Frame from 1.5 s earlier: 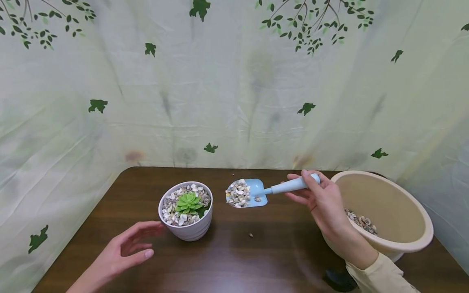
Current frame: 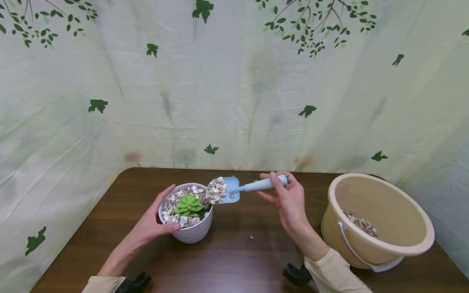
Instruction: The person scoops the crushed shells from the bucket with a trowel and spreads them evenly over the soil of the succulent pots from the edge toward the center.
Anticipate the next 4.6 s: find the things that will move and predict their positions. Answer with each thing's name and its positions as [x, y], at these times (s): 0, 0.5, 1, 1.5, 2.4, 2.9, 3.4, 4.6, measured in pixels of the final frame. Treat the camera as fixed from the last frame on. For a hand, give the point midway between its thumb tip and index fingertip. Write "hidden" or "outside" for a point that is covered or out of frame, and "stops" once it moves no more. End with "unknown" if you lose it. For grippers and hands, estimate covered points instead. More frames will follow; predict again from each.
light blue trowel: [244, 188] [241, 186] [240, 185] [240, 184] [237, 181] stops
right hand: [266, 176] [261, 174] [259, 174] [259, 173] [254, 170] [253, 169] [255, 170] [249, 169]

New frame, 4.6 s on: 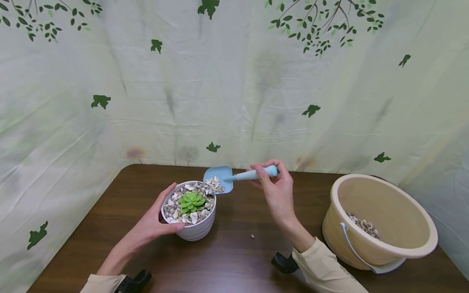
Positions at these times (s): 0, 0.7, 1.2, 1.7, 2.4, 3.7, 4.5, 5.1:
right hand: [252, 168] [252, 172] [251, 172] [249, 173] [247, 173] [247, 179] [240, 185] [238, 189]

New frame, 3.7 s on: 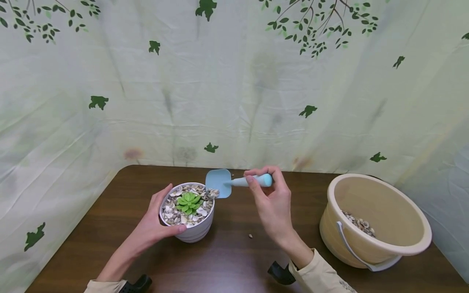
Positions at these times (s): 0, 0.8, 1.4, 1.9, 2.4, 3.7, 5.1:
light blue trowel: [235, 182] [231, 185] [229, 184] [237, 178] [265, 173] [380, 166] [366, 214]
right hand: [245, 178] [237, 185] [236, 189] [251, 181] [292, 169] [423, 144] [364, 182]

